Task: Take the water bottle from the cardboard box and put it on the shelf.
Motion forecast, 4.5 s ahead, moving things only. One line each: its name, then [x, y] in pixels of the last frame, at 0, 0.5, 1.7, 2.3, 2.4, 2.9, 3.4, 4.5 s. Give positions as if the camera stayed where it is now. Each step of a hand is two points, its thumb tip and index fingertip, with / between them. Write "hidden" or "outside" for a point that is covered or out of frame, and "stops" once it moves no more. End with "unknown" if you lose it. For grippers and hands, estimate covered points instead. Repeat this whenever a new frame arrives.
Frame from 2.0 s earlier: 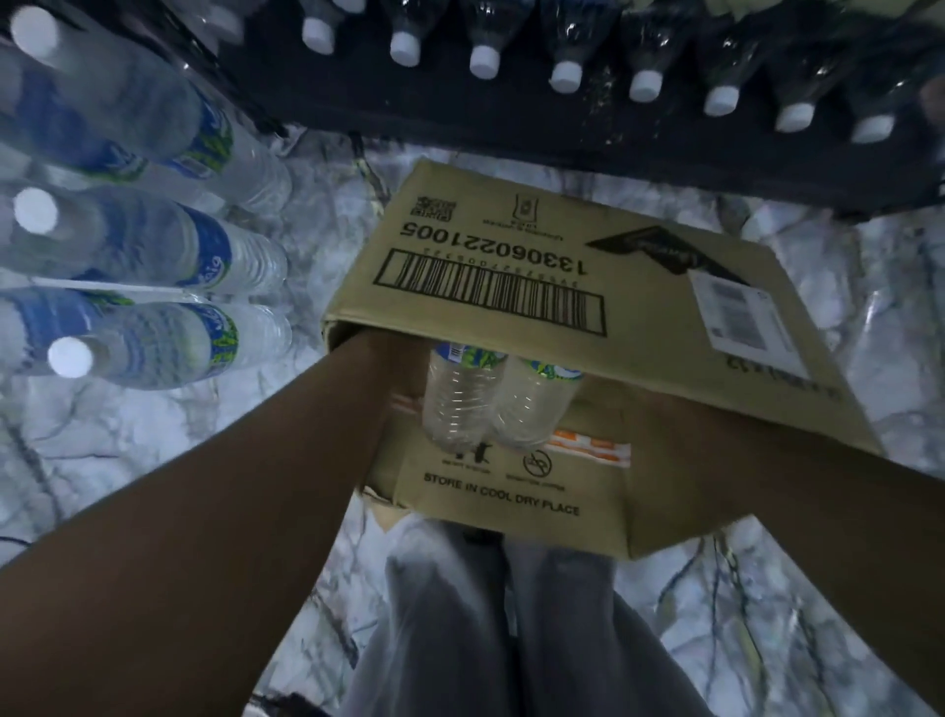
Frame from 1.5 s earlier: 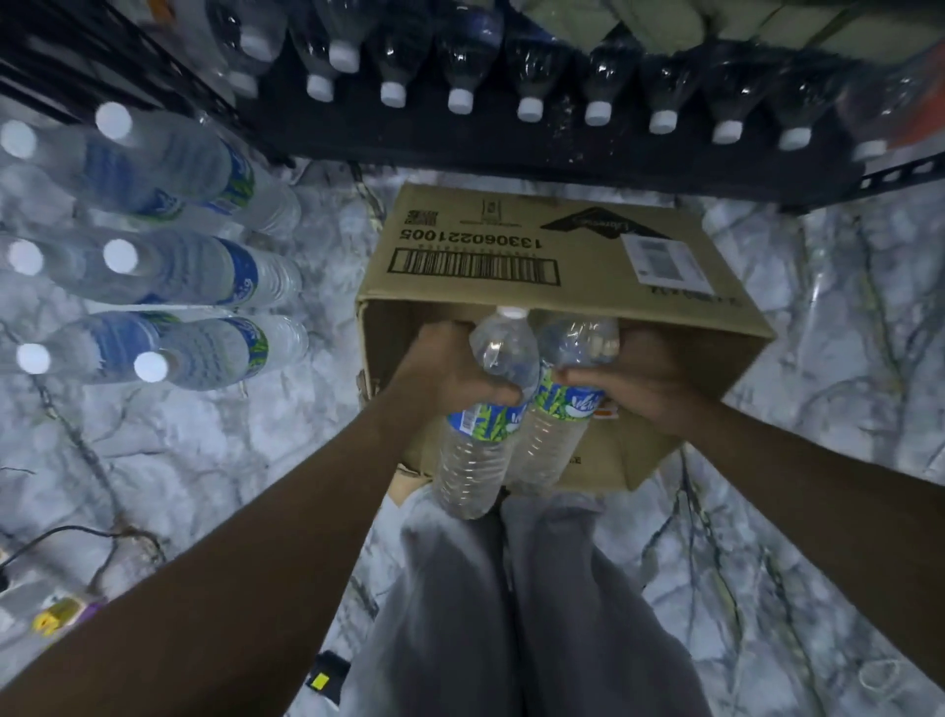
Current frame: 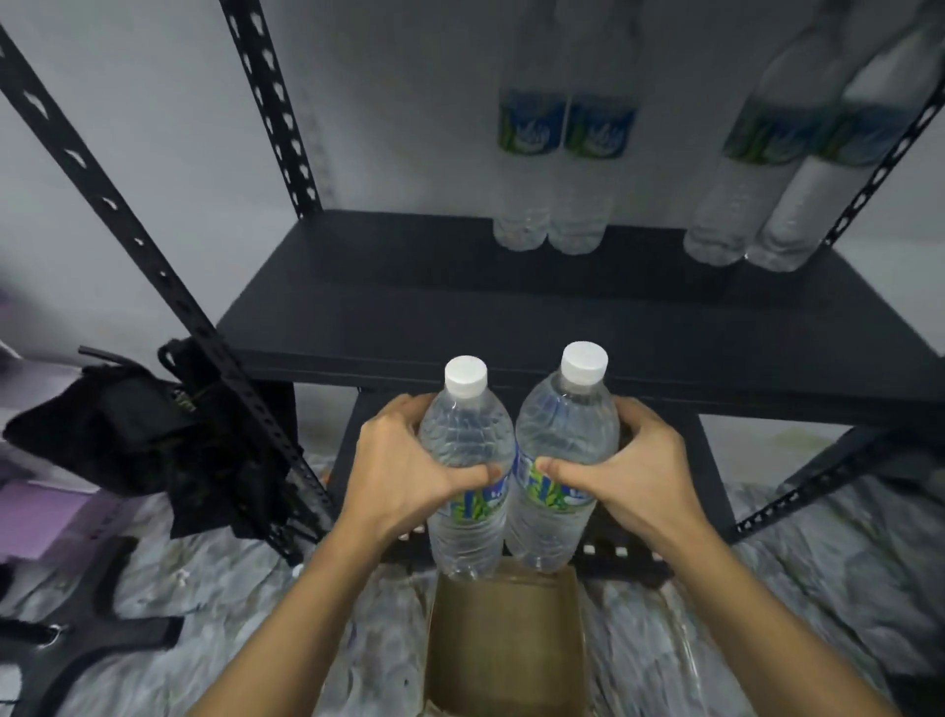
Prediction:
clear water bottle with blue label: [467, 470] [490, 319] [555, 211] [538, 227] stops
clear water bottle with blue label: [561, 461] [597, 314] [651, 217] [633, 234] stops
left hand: [500, 472]/[469, 417] [537, 293]/[477, 242] [598, 173]/[550, 131] [579, 332]/[512, 275] [576, 334]/[513, 276] [566, 330]/[505, 274] [556, 336]/[509, 282] [540, 341]/[508, 290]
right hand: [537, 468]/[576, 411] [568, 286]/[614, 250] [636, 178]/[672, 154] [611, 334]/[637, 287] stops

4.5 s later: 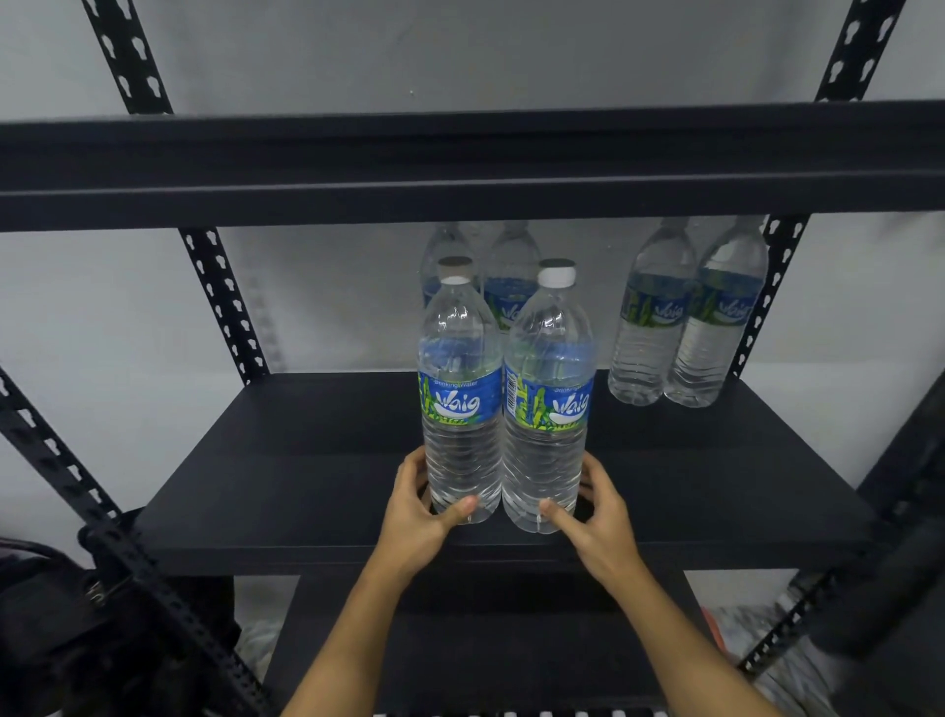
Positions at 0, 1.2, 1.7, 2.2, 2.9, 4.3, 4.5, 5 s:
clear water bottle with blue label: [461, 395] [460, 395] [462, 395] [452, 397] [264, 383] [274, 311] [274, 315] [253, 322]
clear water bottle with blue label: [548, 399] [547, 400] [550, 401] [536, 401] [324, 379] [316, 306] [314, 309] [312, 322]
left hand: [474, 508]/[441, 455] [481, 506]/[441, 454] [486, 508]/[441, 455] [474, 494]/[430, 448] [305, 474]/[276, 439] [307, 378]/[289, 357] [304, 384]/[288, 363] [298, 441]/[295, 437]
right hand: [536, 501]/[560, 451] [529, 510]/[568, 452] [527, 513]/[570, 456] [521, 508]/[554, 457] [344, 480]/[388, 437] [331, 382]/[354, 358] [333, 385]/[356, 362] [355, 433]/[367, 431]

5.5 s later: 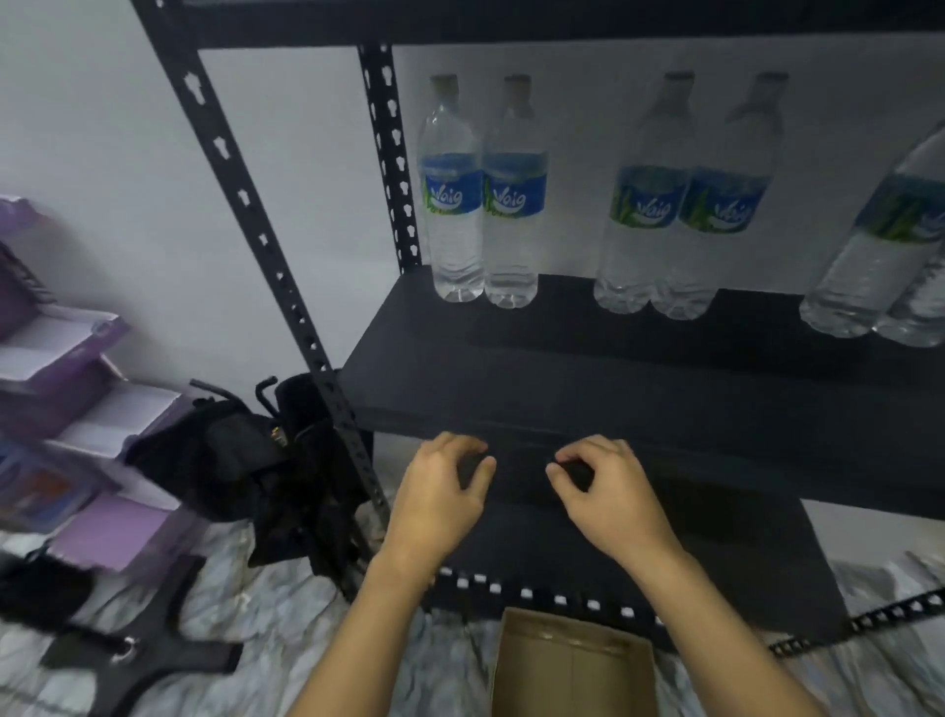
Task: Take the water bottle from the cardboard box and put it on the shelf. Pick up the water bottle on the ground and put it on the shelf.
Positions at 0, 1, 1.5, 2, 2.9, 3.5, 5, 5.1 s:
clear water bottle with blue label: hidden outside outside outside outside outside [576, 560] [582, 550]
clear water bottle with blue label: hidden outside outside outside outside outside [631, 582] [635, 571]
left hand: [490, 458]/[484, 446] outside outside outside outside/[328, 713] outside [604, 556]/[579, 516] [611, 546]/[586, 509]
right hand: [549, 460]/[554, 456] outside outside outside/[398, 715] outside/[382, 711] outside/[379, 700] [617, 562]/[641, 525] [622, 553]/[647, 512]

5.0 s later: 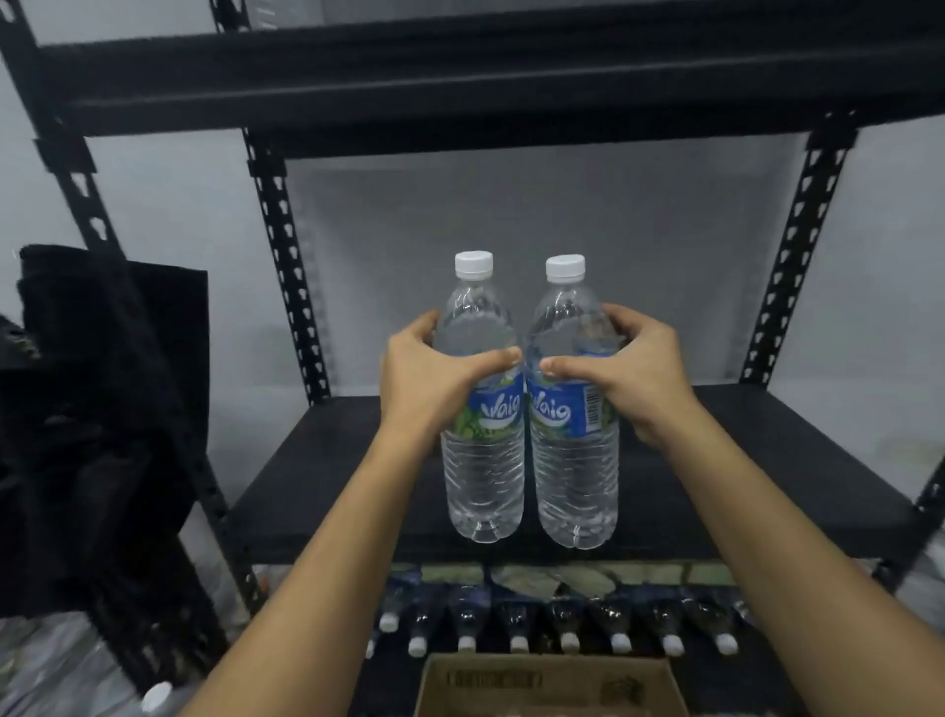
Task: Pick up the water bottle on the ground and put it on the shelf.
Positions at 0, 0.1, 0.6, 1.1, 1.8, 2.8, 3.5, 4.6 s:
clear water bottle with blue label: [480, 399] [492, 392] [504, 396] [502, 399] [500, 397] [501, 396] [497, 395] [497, 390]
left hand: [518, 354]/[475, 326] [529, 351]/[487, 326] [531, 365]/[499, 337] [537, 375]/[475, 333] [537, 501]/[478, 451] [528, 501]/[478, 450] stops
right hand: [542, 369]/[570, 320] [550, 364]/[578, 316] [554, 362]/[577, 326] [554, 382]/[603, 330] [549, 502]/[595, 446] stops

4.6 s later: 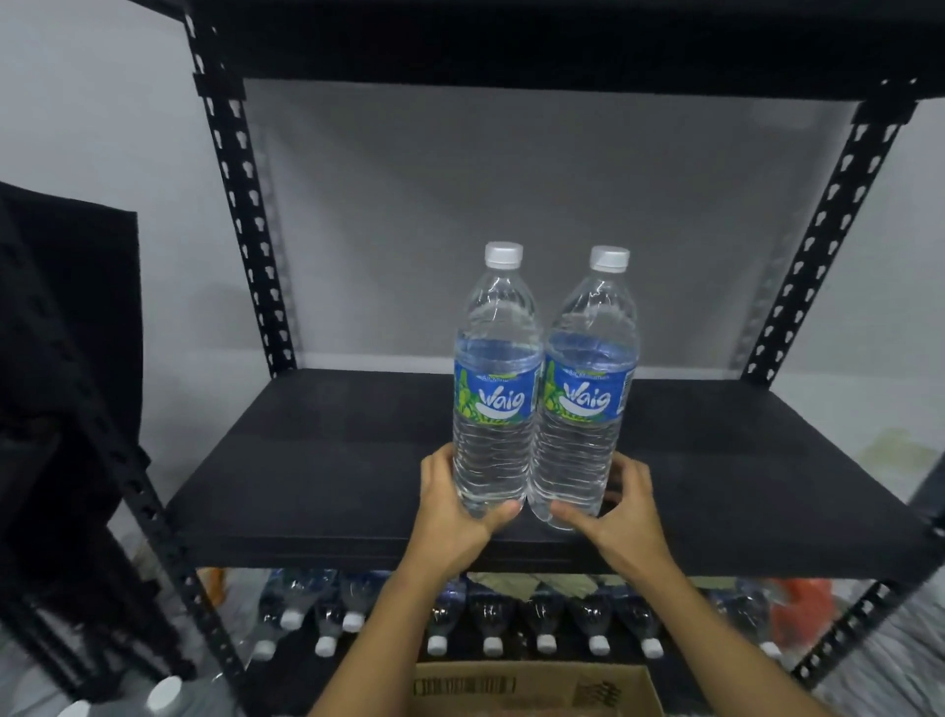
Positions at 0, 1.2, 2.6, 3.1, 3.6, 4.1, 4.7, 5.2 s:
clear water bottle with blue label: [496, 384] [715, 327] [708, 322] stops
clear water bottle with blue label: [585, 389] [774, 335] [791, 335] stops
clear water bottle with blue label: hidden hidden hidden hidden outside outside outside [262, 707]
left hand: [518, 506]/[470, 444] [707, 423]/[679, 400] [521, 481]/[492, 444] outside outside outside outside outside/[108, 679]
right hand: [547, 508]/[594, 452] [728, 425]/[747, 395] [565, 486]/[572, 461] [255, 716]/[278, 664] outside outside outside outside/[299, 610]

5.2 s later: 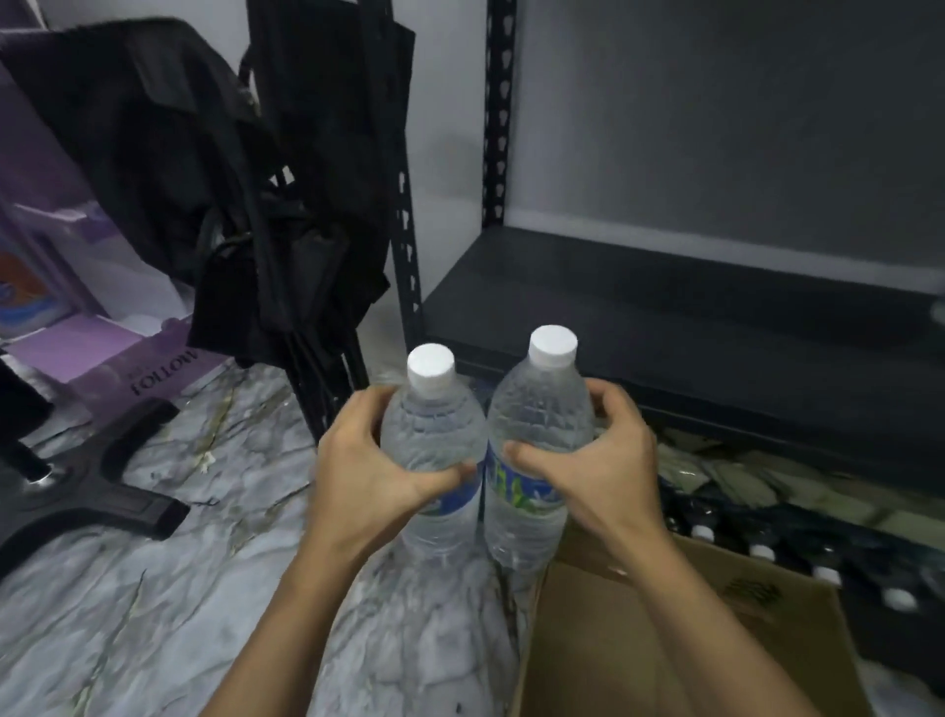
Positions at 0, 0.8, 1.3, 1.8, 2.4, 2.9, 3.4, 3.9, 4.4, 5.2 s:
clear water bottle with blue label: [436, 455] [904, 229] [830, 219] [821, 222] [798, 230] stops
clear water bottle with blue label: [536, 449] outside outside outside [924, 244] stops
left hand: [475, 469]/[423, 399] outside/[929, 136] [915, 170]/[833, 137] [851, 270]/[765, 207] [798, 352]/[728, 291] [795, 356]/[730, 290] [788, 359]/[732, 295] [800, 356]/[735, 292] [804, 355]/[738, 293] [788, 355]/[733, 293]
right hand: [506, 449]/[559, 394] outside [937, 163]/outside [896, 273]/outside [833, 351]/[918, 308] [834, 354]/[918, 309] [836, 358]/[915, 312] [836, 358]/[919, 314] [830, 360]/[923, 318] [836, 358]/[908, 317]

